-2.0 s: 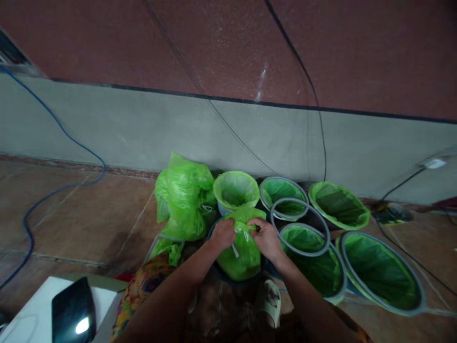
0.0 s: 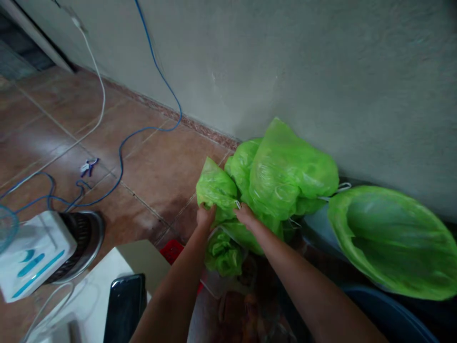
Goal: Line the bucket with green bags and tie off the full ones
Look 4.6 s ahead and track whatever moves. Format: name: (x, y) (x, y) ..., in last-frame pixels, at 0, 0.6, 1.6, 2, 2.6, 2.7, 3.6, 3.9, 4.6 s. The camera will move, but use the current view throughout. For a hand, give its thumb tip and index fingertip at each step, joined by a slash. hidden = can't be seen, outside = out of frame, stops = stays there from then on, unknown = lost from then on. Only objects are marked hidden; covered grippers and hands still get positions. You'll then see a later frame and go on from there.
small filled green bag with white drawstring: (216, 190) (213, 192) outside stops
right hand: (233, 209)/(233, 205) (235, 257)/(229, 256) unknown

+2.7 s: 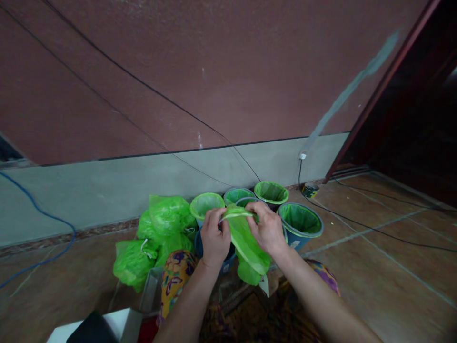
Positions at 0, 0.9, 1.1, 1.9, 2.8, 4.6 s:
empty green plastic bin liner: (248, 244) (225, 227) (236, 198) (236, 234) (244, 242) (233, 229)
left hand: (222, 219)/(228, 211) (165, 219)/(169, 214) (139, 189)/(138, 177) (201, 231)/(197, 231) (243, 245)/(247, 243) (180, 211)/(179, 210)
right hand: (250, 215)/(244, 213) (283, 228)/(278, 226) (327, 186)/(321, 170) (273, 258)/(270, 249) (247, 256)/(249, 251) (264, 294)/(252, 269)

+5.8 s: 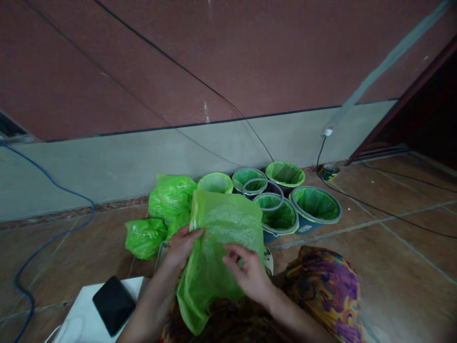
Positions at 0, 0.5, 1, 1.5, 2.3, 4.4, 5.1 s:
empty green plastic bin liner: hidden (194, 276) (178, 287) (197, 271) (198, 239) (196, 270) (201, 241)

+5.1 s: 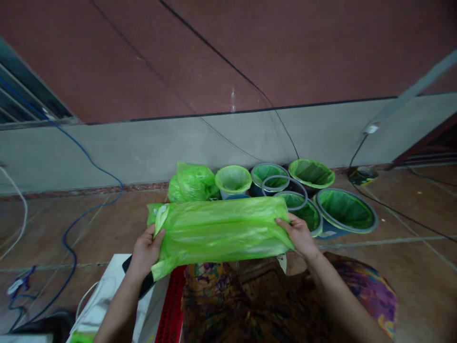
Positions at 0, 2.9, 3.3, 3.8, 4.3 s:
empty green plastic bin liner: (221, 231) (229, 209) (244, 215) stops
left hand: (171, 231)/(169, 227) (206, 204)/(210, 198) (241, 204)/(242, 207) (236, 207)/(239, 204) (237, 197)/(241, 197)

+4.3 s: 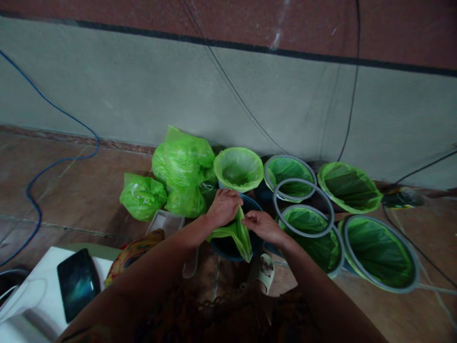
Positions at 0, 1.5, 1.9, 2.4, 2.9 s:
empty green plastic bin liner: (236, 233) (246, 222) (244, 227) (245, 229) (251, 234)
left hand: (238, 206)/(243, 206) (221, 198)/(219, 204) (218, 196)/(220, 194) (237, 209)/(237, 206) (225, 203)/(229, 202)
right hand: (242, 222)/(245, 225) (277, 220)/(273, 220) (273, 224)/(274, 212) (264, 210)/(262, 209) (259, 229)/(260, 215)

